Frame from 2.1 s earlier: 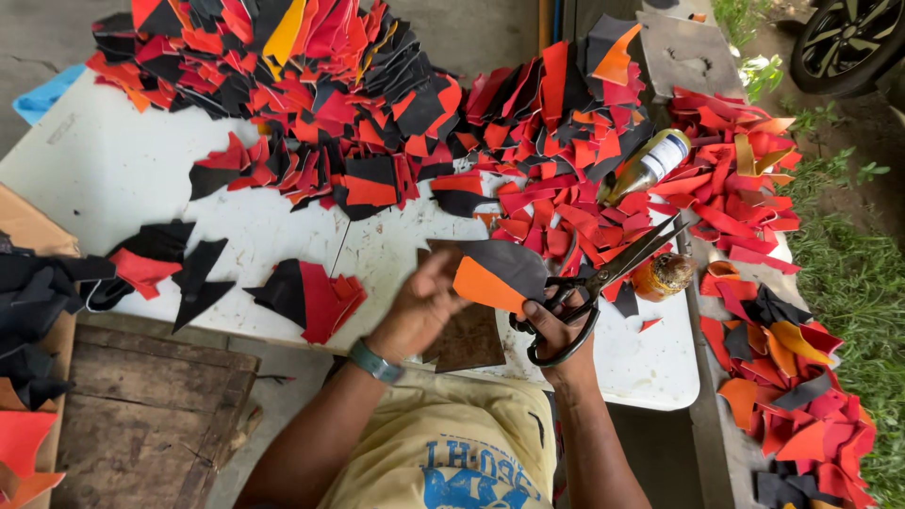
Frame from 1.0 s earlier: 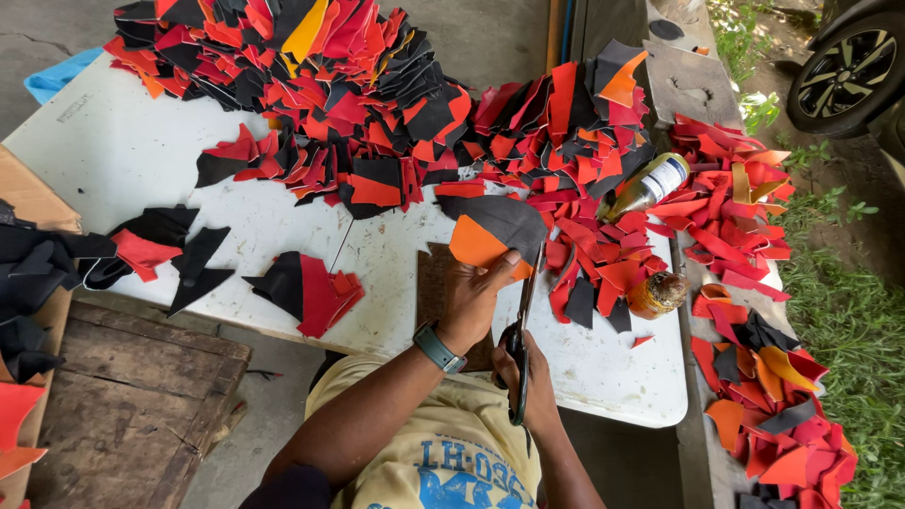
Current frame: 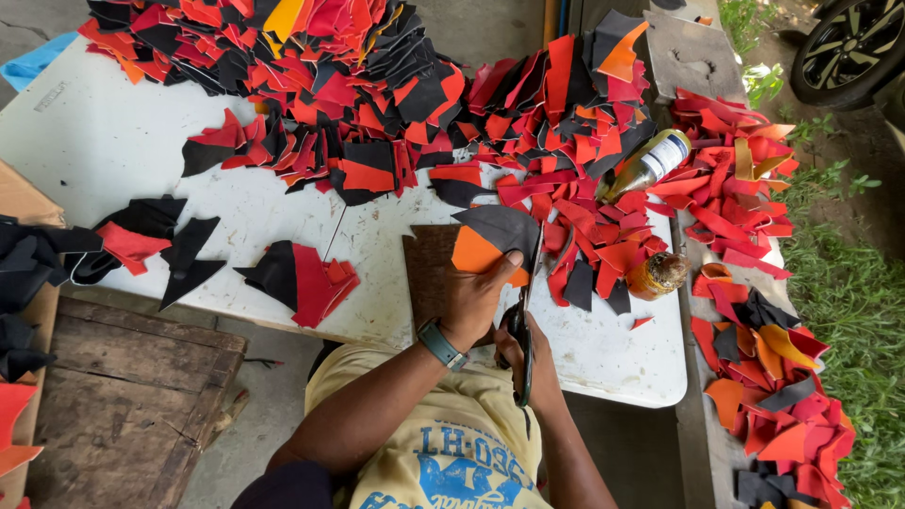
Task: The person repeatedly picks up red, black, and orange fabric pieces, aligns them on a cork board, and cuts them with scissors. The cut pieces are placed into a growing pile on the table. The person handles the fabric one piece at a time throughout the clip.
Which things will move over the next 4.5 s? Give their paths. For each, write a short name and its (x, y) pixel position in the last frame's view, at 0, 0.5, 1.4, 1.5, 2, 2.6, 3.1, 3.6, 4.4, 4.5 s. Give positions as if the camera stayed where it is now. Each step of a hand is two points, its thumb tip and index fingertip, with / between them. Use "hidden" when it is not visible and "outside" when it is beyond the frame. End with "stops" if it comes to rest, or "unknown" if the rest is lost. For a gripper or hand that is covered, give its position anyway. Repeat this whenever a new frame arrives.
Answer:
large black-handled scissors: (522, 308) (525, 308) (561, 307) (570, 304) stops
orange and black fabric piece: (495, 243) (500, 254) (454, 298) (454, 299) (440, 282) (431, 291) (424, 287) (434, 281) (427, 282) (428, 277)
brown cork board: (433, 280) (433, 280) (433, 280) (433, 280) (449, 305) (445, 281) (440, 279) (442, 279) stops
left hand: (515, 254)/(513, 259) (522, 271)/(520, 260) (430, 296)/(425, 280) (446, 290)/(434, 256) (430, 261)/(432, 250) (415, 274)/(413, 262) (420, 315)/(395, 243) (416, 296)/(393, 250) (420, 326)/(419, 294) (421, 320)/(422, 298)
right hand: (498, 330)/(503, 339) (500, 329)/(501, 338) (561, 292)/(568, 282) (514, 267)/(511, 253) (532, 333)/(538, 319) (471, 358)/(471, 341) (462, 357)/(462, 338) (464, 351)/(468, 333) (575, 344)/(580, 329) (577, 339)/(582, 324)

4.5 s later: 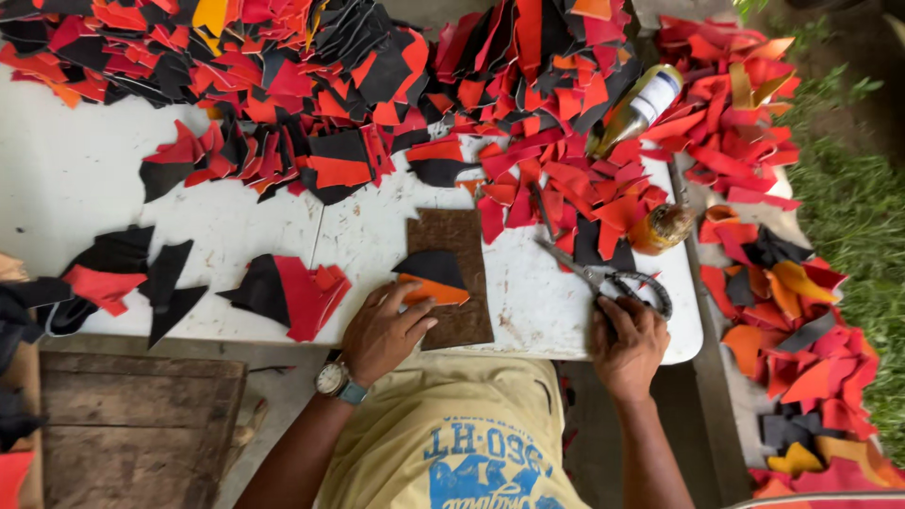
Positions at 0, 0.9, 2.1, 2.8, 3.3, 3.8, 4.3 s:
orange and black fabric piece: (433, 277) (429, 269) (424, 266) stops
small black fabric scrap: (587, 243) hidden (470, 265) stops
left hand: (432, 324)/(430, 301) (429, 313)/(426, 298) (424, 306)/(425, 273) (431, 278)/(400, 225) (426, 284)/(402, 228) (423, 283)/(413, 249) (420, 285)/(408, 248)
right hand: (601, 317)/(605, 301) (589, 241)/(579, 232) (477, 266)/(492, 231) (477, 308)/(491, 263) (476, 306)/(495, 263) (467, 285)/(479, 259) (472, 286)/(478, 263)

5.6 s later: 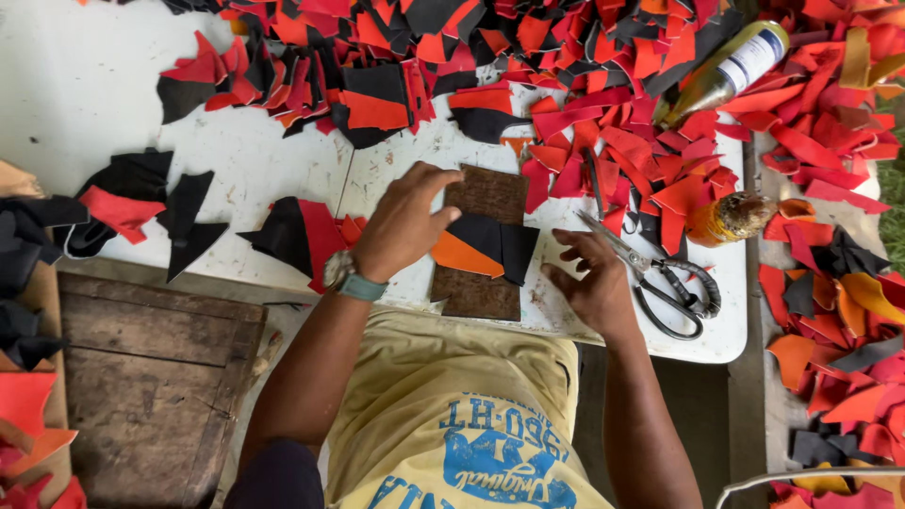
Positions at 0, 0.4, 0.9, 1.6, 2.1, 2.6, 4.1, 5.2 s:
orange and black fabric piece: (470, 245) (480, 255) (479, 246) (380, 95) (371, 90) stops
yellow and black fabric piece: hidden hidden outside outside outside outside (458, 81) (495, 249)
left hand: (459, 216)/(462, 179) (492, 234)/(490, 218) (476, 234)/(463, 217) (394, 65)/(394, 38) outside outside (421, 116)/(412, 112) (474, 243)/(483, 218)
right hand: (545, 271)/(559, 236) (546, 254)/(544, 232) (508, 264)/(507, 235) (509, 245)/(511, 233) (513, 236)/(516, 224) (495, 237)/(497, 223) (608, 274)/(617, 260) (707, 304)/(702, 278)

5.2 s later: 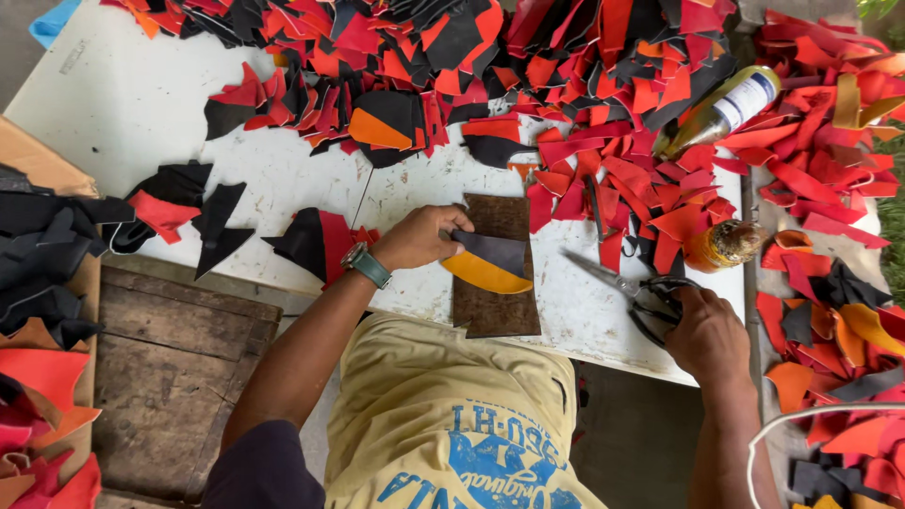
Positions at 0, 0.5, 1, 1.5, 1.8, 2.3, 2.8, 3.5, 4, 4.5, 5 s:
large black-handled scissors: (632, 290) (691, 289) (649, 268) (635, 220) (643, 237) (603, 282) (580, 288) (583, 303) (638, 298) (630, 283) (630, 283)
yellow and black fabric piece: (488, 263) (501, 223) (521, 246) (534, 281) (526, 228) (516, 177) (537, 184) (534, 191) (490, 262) (490, 262) (484, 257)
left hand: (463, 249)/(472, 228) (479, 257)/(478, 246) (494, 279)/(489, 266) (503, 302)/(498, 287) (527, 305)/(530, 247) (558, 219)/(559, 198) (589, 225)/(588, 210) (576, 234)/(573, 213) (497, 326)/(500, 322) (458, 238)/(461, 211) (464, 285)/(472, 208)
right hand: (682, 318)/(678, 293) (632, 332)/(647, 321) (599, 310)/(604, 292) (580, 267)/(594, 244) (564, 258)/(574, 245) (569, 322)/(567, 325) (555, 320)/(560, 326) (561, 319)/(568, 335) (645, 343)/(674, 314) (495, 331)/(511, 306) (492, 329)/(520, 296)

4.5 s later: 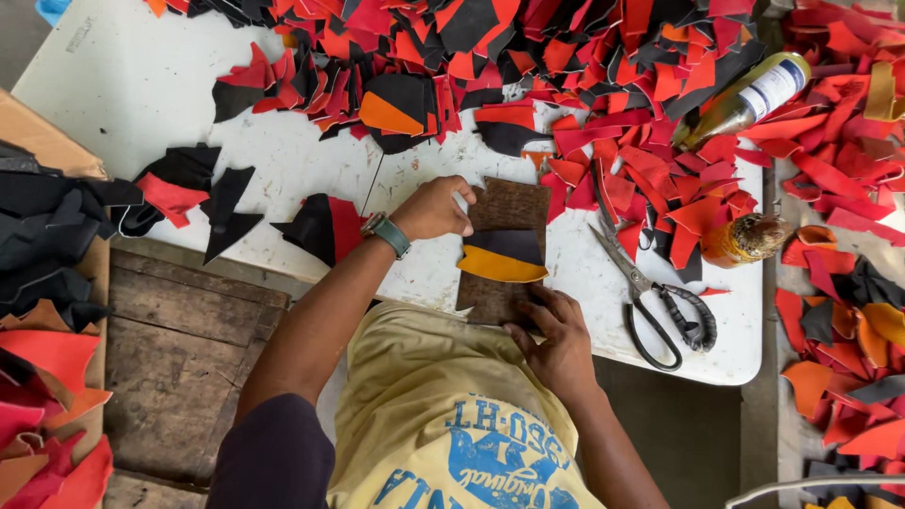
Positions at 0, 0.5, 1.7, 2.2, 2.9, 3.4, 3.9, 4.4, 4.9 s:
yellow and black fabric piece: (502, 256) (497, 251) (498, 249) (499, 252) (483, 244) (471, 245) (473, 241) (473, 236) (503, 259)
left hand: (469, 230)/(473, 203) (475, 279)/(485, 200) (525, 284)/(528, 250) (494, 278)/(514, 256) (506, 282)/(528, 266) (507, 287)/(525, 260) (504, 280)/(521, 249) (506, 269)/(522, 236) (593, 149)/(602, 135)
right hand: (506, 327)/(523, 302) (503, 325)/(532, 292) (516, 330)/(528, 296) (514, 328)/(529, 299) (649, 337)/(653, 318) (678, 286)/(685, 279) (568, 175)/(568, 170) (561, 152)/(564, 129) (616, 90)/(634, 91)

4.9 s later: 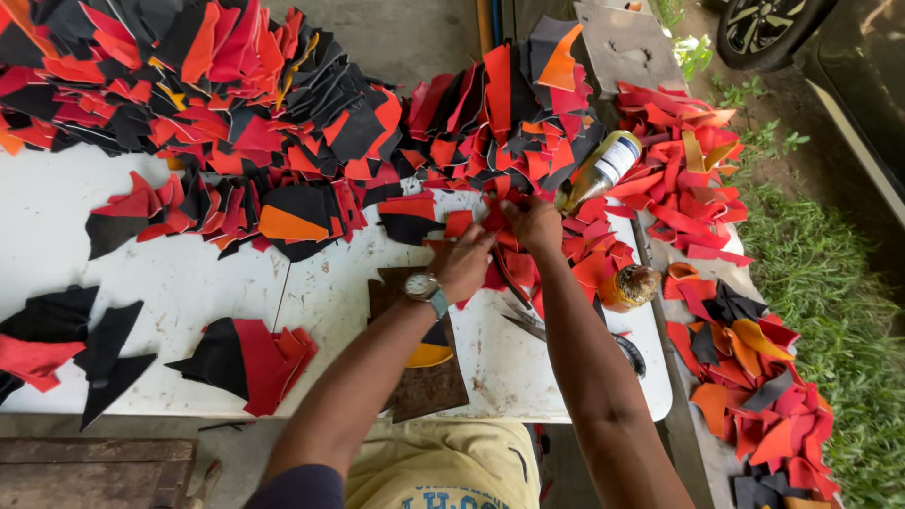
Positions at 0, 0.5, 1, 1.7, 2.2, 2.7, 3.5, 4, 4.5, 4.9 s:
large black-handled scissors: (549, 334) (549, 334) (549, 334) (549, 334) (549, 334) (549, 334) (576, 369) (559, 366) (669, 375) (575, 397)
yellow and black fabric piece: (431, 346) (431, 346) (431, 346) (430, 364) (408, 361) (405, 369) (437, 426) stops
small red fabric scrap: (502, 212) (570, 181) (531, 285) (435, 338) (428, 336) (479, 369) (401, 352) (448, 344) (504, 339) (590, 336)
left hand: (491, 254)/(496, 238) (500, 265)/(506, 247) (524, 324)/(519, 318) (443, 390)/(442, 371) (433, 398)/(443, 384) (442, 407)/(440, 391) (398, 355)/(395, 340) (444, 366)/(445, 331) (509, 354)/(514, 320) (583, 348)/(594, 306)
right hand: (499, 198)/(515, 195) (583, 180)/(592, 198) (560, 285)/(564, 274) (543, 409)/(548, 393) (456, 350)/(468, 345) (493, 362)/(495, 346) (631, 426)/(627, 387) (607, 405)/(605, 375) (613, 428)/(628, 410) (559, 445)/(557, 427)

